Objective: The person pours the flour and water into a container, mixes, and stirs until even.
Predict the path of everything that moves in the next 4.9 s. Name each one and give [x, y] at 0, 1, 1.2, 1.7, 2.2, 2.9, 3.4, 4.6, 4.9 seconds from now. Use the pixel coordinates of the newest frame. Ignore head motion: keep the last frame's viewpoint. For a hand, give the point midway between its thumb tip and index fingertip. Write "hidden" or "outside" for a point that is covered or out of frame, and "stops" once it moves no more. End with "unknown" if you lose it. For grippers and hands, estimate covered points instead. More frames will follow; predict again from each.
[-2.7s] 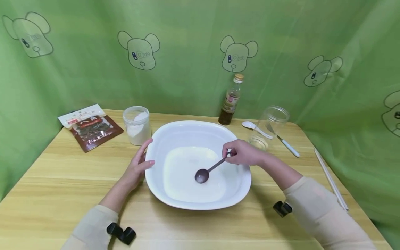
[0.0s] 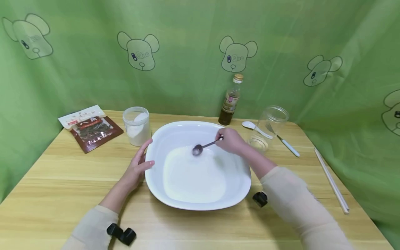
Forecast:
dark brown long-handled spoon: [207, 145] [224, 152] [219, 144] [187, 167] [221, 166] [184, 166] [222, 175] [214, 178] [220, 154]
right hand: [226, 143] [245, 146] [239, 140] [211, 159] [241, 157] [209, 160] [242, 162] [235, 166] [241, 149]

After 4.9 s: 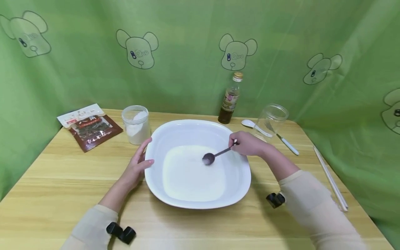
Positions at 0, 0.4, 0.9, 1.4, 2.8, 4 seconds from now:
dark brown long-handled spoon: [219, 153] [203, 143] [194, 178] [223, 153] [227, 162] [217, 181]
right hand: [241, 147] [223, 142] [217, 167] [243, 145] [247, 151] [237, 168]

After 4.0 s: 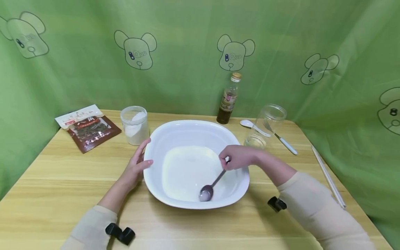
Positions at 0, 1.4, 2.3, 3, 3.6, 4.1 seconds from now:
dark brown long-handled spoon: [216, 181] [184, 167] [208, 147] [224, 178] [213, 146] [219, 162]
right hand: [236, 167] [209, 161] [228, 146] [242, 163] [232, 143] [239, 154]

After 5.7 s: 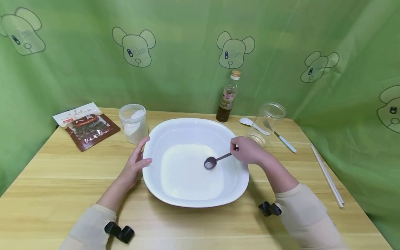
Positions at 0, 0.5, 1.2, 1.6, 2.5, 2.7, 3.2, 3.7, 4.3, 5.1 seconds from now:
dark brown long-handled spoon: [221, 158] [194, 172] [207, 152] [209, 176] [222, 158] [210, 150] [187, 171] [227, 162] [198, 139] [205, 178]
right hand: [241, 153] [217, 164] [230, 150] [232, 164] [243, 152] [232, 146] [213, 163] [247, 152] [217, 136] [226, 166]

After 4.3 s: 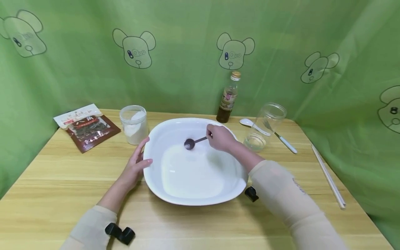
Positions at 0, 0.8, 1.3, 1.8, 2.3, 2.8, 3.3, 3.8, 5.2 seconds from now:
dark brown long-handled spoon: [199, 140] [206, 179] [211, 149] [184, 146] [210, 179] [215, 148] [201, 169] [190, 156] [200, 180]
right hand: [218, 137] [227, 167] [231, 144] [204, 145] [230, 166] [235, 143] [223, 158] [214, 155] [224, 169]

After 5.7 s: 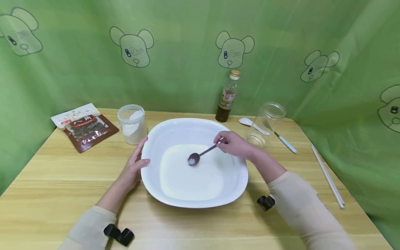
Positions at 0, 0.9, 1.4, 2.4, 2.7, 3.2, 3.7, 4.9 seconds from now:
dark brown long-handled spoon: [206, 151] [204, 153] [200, 164] [205, 154] [196, 153] [211, 165] [193, 146] [194, 174]
right hand: [225, 145] [223, 148] [219, 157] [224, 149] [215, 145] [230, 154] [211, 148] [218, 162]

